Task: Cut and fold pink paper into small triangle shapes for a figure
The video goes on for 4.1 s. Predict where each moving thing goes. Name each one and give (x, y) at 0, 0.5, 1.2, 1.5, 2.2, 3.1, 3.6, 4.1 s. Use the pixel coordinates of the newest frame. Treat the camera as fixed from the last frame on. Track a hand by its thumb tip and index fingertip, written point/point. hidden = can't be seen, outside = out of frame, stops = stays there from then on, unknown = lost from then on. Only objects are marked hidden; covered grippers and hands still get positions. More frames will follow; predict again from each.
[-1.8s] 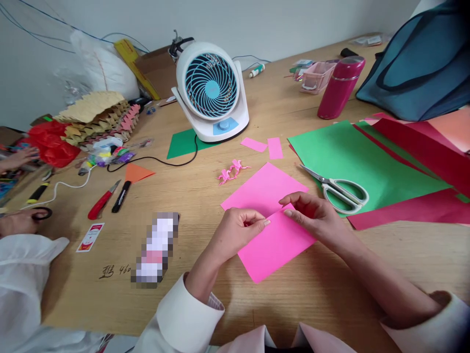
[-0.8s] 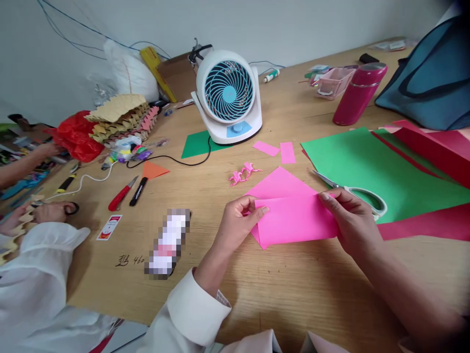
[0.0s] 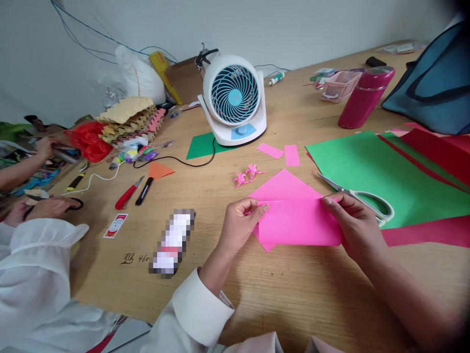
folded pink paper square: (299, 223) (294, 223) (296, 232) (299, 237) (301, 258) (304, 267) (302, 267) (310, 263)
left hand: (269, 206)/(260, 218) (266, 204)/(256, 215) (271, 209)/(260, 220) (274, 215)/(268, 223) (282, 233)/(279, 241) (283, 238)/(282, 244) (284, 238)/(285, 240) (307, 275)/(307, 258)
right hand: (324, 198)/(326, 206) (319, 202)/(318, 206) (307, 215)/(306, 219) (308, 218)/(306, 223) (302, 233)/(302, 240) (301, 236)/(305, 244) (300, 235)/(299, 237) (304, 236)/(301, 246)

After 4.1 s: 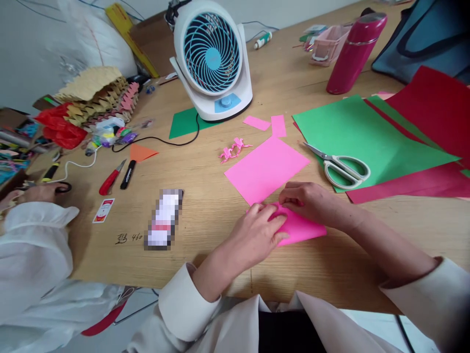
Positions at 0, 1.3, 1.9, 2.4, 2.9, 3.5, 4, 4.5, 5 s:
left hand: (288, 233)/(289, 220) (318, 285)/(291, 224) (311, 292)/(290, 236) (291, 318)/(273, 254) (298, 265)/(287, 228) (305, 273)/(285, 226) (294, 268)/(283, 223) (307, 277)/(285, 224) (319, 289)/(289, 225)
right hand: (286, 202)/(285, 210) (280, 203)/(283, 205) (279, 205)/(281, 204) (279, 205)/(281, 204) (279, 205)/(281, 203) (296, 262)/(290, 243) (288, 284)/(286, 253) (285, 285)/(287, 249) (307, 281)/(310, 242)

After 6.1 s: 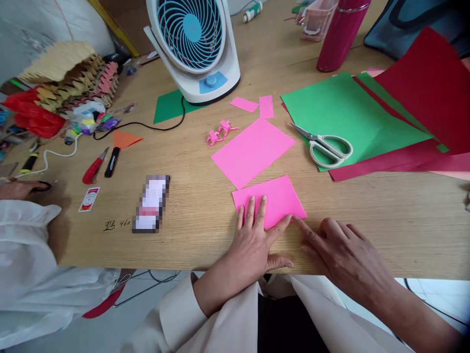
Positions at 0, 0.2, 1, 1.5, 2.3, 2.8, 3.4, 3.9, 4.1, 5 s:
folded pink paper square: (269, 203) (268, 204) (270, 206) (277, 184) (272, 184) (274, 186) (272, 165) (267, 155) (268, 155) (244, 147)
left hand: (297, 270)/(291, 216) (294, 268)/(286, 215) (268, 218)/(259, 185) (272, 178)/(267, 181) (264, 173)/(249, 189) (261, 174)/(244, 189) (253, 163)/(247, 180) (261, 170)/(252, 185) (265, 174)/(258, 190) (245, 161)/(241, 166)
right hand: (307, 242)/(299, 220) (308, 242)/(305, 225) (309, 217)/(304, 201) (294, 172)/(288, 159) (288, 162)/(286, 167) (289, 162)/(285, 168) unknown

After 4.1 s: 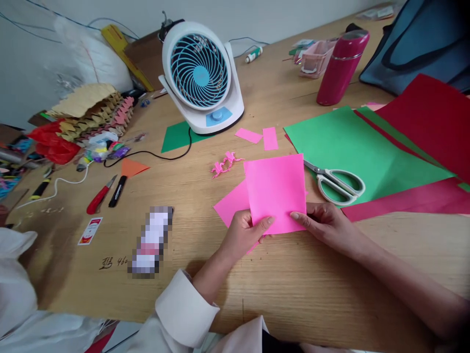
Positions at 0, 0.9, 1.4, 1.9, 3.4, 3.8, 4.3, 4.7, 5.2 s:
folded pink paper square: (276, 194) (251, 185) (243, 184) (236, 185) (235, 185) (234, 185) (235, 185) (237, 185) (242, 188)
white-handled scissors: (329, 179) (329, 179) (326, 178) (323, 212) (316, 234) (315, 234) (314, 233) (312, 230) (311, 225)
left hand: (275, 216)/(268, 232) (253, 202)/(248, 204) (241, 195)/(241, 193) (233, 193)/(235, 186) (232, 193)/(233, 185) (231, 194)/(233, 186) (232, 194)/(234, 185) (235, 194)/(236, 188) (241, 196)/(241, 193)
right hand: (290, 220)/(296, 232) (336, 183)/(340, 176) (333, 185)/(338, 180) (328, 214)/(299, 227) (327, 228)/(303, 262) (324, 229)/(301, 261) (323, 228)/(301, 262) (321, 226)/(298, 256) (318, 223)/(296, 250)

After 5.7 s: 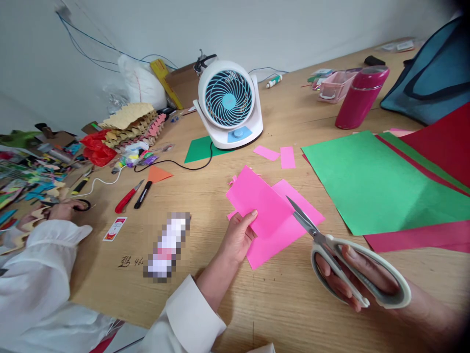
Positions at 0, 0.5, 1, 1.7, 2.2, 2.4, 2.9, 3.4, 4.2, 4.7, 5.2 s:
folded pink paper square: (260, 203) (259, 203) (265, 207) (271, 211) (271, 211) (271, 210) (270, 211) (273, 212) (279, 218) stops
left hand: (258, 211)/(258, 207) (258, 212)/(257, 207) (265, 215)/(263, 211) (269, 220)/(266, 218) (269, 220)/(267, 218) (270, 219)/(267, 217) (269, 220)/(268, 216) (271, 221)/(269, 217) (275, 226)/(274, 223) stops
right hand: (337, 247)/(322, 276) (330, 250)/(320, 279) (328, 246)/(318, 274) (328, 243)/(316, 271) (331, 244)/(316, 270) (330, 245)/(318, 272) (326, 246)/(316, 274) (331, 244)/(314, 270) (331, 238)/(317, 266) (328, 239)/(316, 267) (329, 250)/(317, 276)

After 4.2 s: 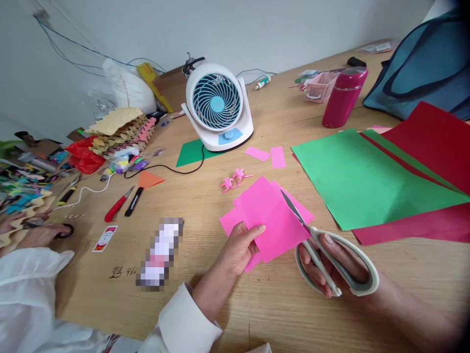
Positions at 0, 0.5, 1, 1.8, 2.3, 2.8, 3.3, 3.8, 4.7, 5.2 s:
folded pink paper square: (270, 219) (270, 218) (268, 218) (266, 222) (265, 222) (265, 226) (273, 248) (280, 216) (242, 204) (241, 204)
white-handled scissors: (318, 241) (318, 242) (319, 248) (316, 247) (317, 243) (338, 220) (327, 223) (337, 206) (315, 251) (316, 251)
left hand: (267, 226)/(265, 224) (268, 227)/(267, 222) (266, 229)/(266, 221) (254, 217)/(253, 213) (251, 217)/(250, 212) (252, 217)/(253, 211) (270, 231)/(278, 227) (266, 231)/(267, 217) (230, 207)/(234, 198) (229, 206)/(233, 197)
right hand: (319, 235)/(307, 264) (316, 236)/(306, 265) (317, 247)/(308, 274) (317, 246)/(302, 270) (319, 239)/(301, 262) (332, 238)/(313, 231) (309, 235)/(309, 224) (309, 227)/(317, 216) (318, 252)/(304, 279) (319, 249)/(306, 281)

